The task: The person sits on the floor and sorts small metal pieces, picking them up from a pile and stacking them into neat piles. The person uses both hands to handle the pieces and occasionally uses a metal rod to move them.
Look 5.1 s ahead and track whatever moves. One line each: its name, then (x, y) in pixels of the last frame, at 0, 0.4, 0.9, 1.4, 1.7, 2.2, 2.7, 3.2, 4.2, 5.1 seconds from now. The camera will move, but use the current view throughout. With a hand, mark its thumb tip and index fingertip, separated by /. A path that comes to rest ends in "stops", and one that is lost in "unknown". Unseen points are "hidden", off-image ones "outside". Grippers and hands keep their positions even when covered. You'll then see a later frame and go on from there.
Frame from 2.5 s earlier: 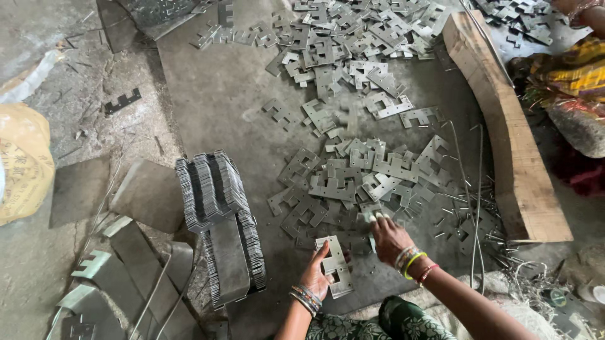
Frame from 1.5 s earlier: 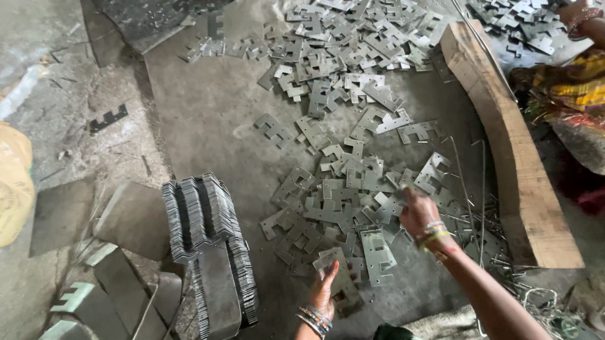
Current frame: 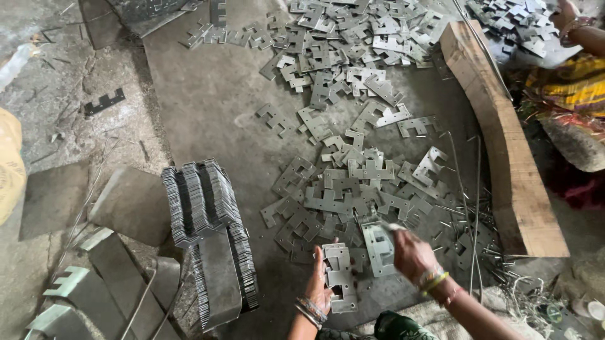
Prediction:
bunch of notched metal plates: (338, 278) (335, 276) (340, 284) (332, 280) (335, 285) (335, 286) (332, 288) (334, 285) (330, 286) (327, 282)
greenish notched metal plate: (380, 249) (374, 238) (350, 278) hidden hidden hidden hidden hidden hidden hidden
left hand: (313, 247)/(339, 246) (328, 253)/(342, 259) (325, 257)/(344, 266) (325, 270)/(335, 266) (331, 272)/(333, 268) (325, 264)/(340, 266) (322, 269)/(331, 267) (321, 270)/(332, 269) (309, 264)/(340, 269) (309, 270)/(331, 262)
right hand: (397, 247)/(386, 228) (377, 266)/(385, 244) (383, 279)/(372, 262) (381, 278)/(383, 260) (374, 246)/(377, 222) (390, 274)/(374, 262) (370, 236)/(371, 211) (367, 240)/(370, 219) (402, 262)/(402, 238) (392, 224)/(382, 216)

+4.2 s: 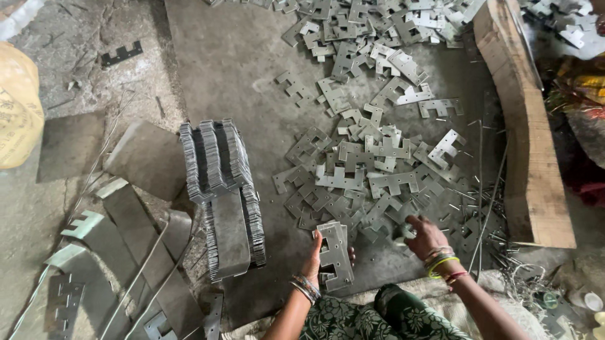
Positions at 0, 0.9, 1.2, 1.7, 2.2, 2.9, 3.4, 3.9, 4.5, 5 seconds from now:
left hand: (315, 232)/(344, 241) (314, 238)/(336, 234) (323, 239)/(339, 239) (332, 238)/(338, 235) (333, 242)/(340, 237) (330, 242)/(338, 239) (308, 229)/(317, 224) (318, 231)/(322, 223) (324, 236)/(331, 235) (313, 240)/(323, 238)
right hand: (406, 241)/(408, 218) (401, 203)/(391, 194) (399, 178)/(395, 160) (399, 185)/(391, 162) (369, 190)/(370, 174) (371, 200)/(369, 174) (375, 234)/(363, 221) (399, 210)/(391, 192) (370, 189)/(363, 168) (355, 201)/(355, 183)

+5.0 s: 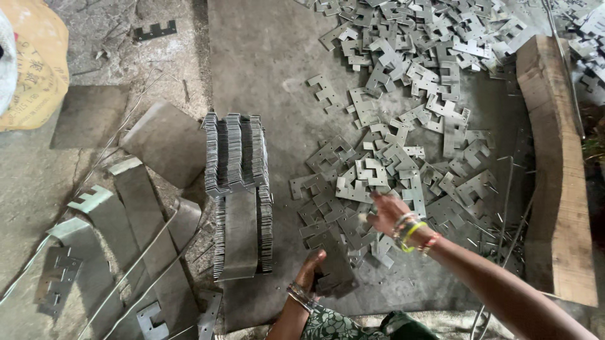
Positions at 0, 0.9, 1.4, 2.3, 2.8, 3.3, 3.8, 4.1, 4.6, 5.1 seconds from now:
bunch of notched metal plates: (333, 264) (329, 258) (334, 260) (345, 265) (348, 265) (353, 261) (348, 265) (356, 267) (353, 263) (351, 268)
left hand: (322, 252)/(331, 250) (317, 248)/(325, 245) (311, 237)/(333, 244) (333, 252)/(344, 251) (332, 246)/(344, 245) (338, 251)/(348, 248) (330, 253)/(346, 252) (339, 249)/(357, 254) (331, 249)/(356, 255) (339, 250)/(354, 252)
right hand: (371, 219)/(372, 200) (403, 199)/(423, 182) (388, 227)/(376, 218) (436, 211)/(443, 207) (450, 204)/(455, 190) (431, 222)/(421, 198) (451, 223)/(434, 214) (436, 237)/(427, 227) (435, 195)/(435, 183) (445, 198)/(450, 173)

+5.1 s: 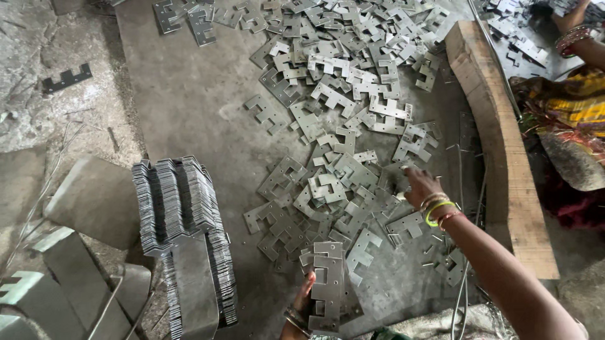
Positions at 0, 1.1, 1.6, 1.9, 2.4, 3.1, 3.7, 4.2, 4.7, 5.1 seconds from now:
bunch of notched metal plates: (330, 285) (331, 275) (308, 247) (250, 226) (204, 242) (199, 242) (199, 242) (196, 246) (200, 234) (204, 236)
flat E-shaped metal plate: (395, 179) (374, 251) hidden hidden hidden hidden hidden hidden hidden hidden
left hand: (314, 269)/(330, 267) (311, 266)/(331, 261) (310, 256)/(312, 226) (249, 254)/(250, 212) (197, 232)/(177, 212) (139, 244)/(146, 218) (167, 250)/(158, 220) (126, 248)/(133, 219) (137, 241)/(150, 214) (159, 248)/(153, 221)
right hand: (407, 194)/(407, 168) (385, 248)/(375, 226) (338, 239)/(331, 208) (269, 238)/(283, 198) (220, 250)/(222, 213) (210, 266)/(230, 203) (205, 265)/(230, 197) (214, 262)/(232, 206) (214, 251)/(232, 201) (212, 259)/(235, 208)

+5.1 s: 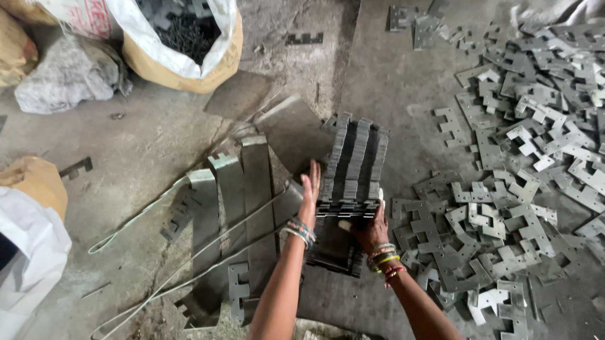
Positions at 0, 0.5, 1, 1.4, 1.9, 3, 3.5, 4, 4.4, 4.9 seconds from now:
shiny E-shaped metal plate: hidden hidden hidden hidden hidden (338, 188) (328, 168) (384, 181) (423, 225) hidden
notched metal plate with holes: hidden hidden hidden hidden hidden (352, 215) (357, 249) stops
left hand: (304, 190)/(316, 167) (302, 189)/(311, 166) (298, 179)/(312, 164) (307, 173)/(312, 162) (308, 173)/(310, 161) (314, 187)/(309, 184) (298, 175)/(294, 176) (344, 199)/(335, 191) (326, 218)/(312, 202) (328, 214)/(312, 202)
right hand: (342, 223)/(381, 193) (344, 221)/(382, 195) (351, 225)/(385, 198) (347, 227)/(380, 203) (351, 225)/(378, 203) (364, 221)/(373, 207) (370, 207)/(393, 191) (409, 196)/(411, 181) (436, 232)/(437, 222) (391, 236)/(409, 213)

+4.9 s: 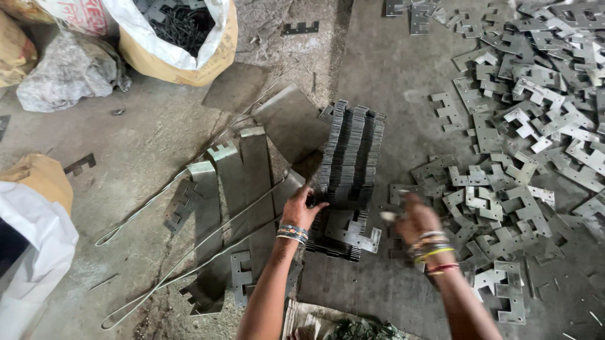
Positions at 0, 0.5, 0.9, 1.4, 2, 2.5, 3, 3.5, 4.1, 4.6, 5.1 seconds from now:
notched metal plate with holes: (354, 232) (354, 232) (354, 232) (375, 237) hidden hidden hidden hidden hidden hidden hidden
grey notched metal plate: hidden hidden hidden hidden hidden hidden hidden (418, 178) (436, 213) (432, 249) (445, 269)
grey notched metal plate: hidden hidden hidden hidden hidden hidden (439, 249) (473, 258) (509, 242) (472, 249) (463, 260)
left hand: (327, 203)/(311, 192) (324, 203)/(313, 176) (320, 202)/(307, 175) (348, 241)/(358, 219) (335, 197)/(336, 186) (419, 218)/(431, 211) (412, 214)/(420, 216) (405, 204)/(416, 204) (440, 215)/(429, 210) (423, 234)/(416, 233) (425, 267)/(423, 257)
right hand: (390, 223)/(408, 200) (354, 207)/(379, 181) (381, 198)/(399, 177) (477, 239)/(463, 227) (501, 310)/(503, 294) (430, 260)/(443, 249) (437, 271)/(450, 258) (481, 281)/(479, 267) (509, 269)/(514, 253) (481, 281)/(496, 254) (490, 279)/(490, 270)

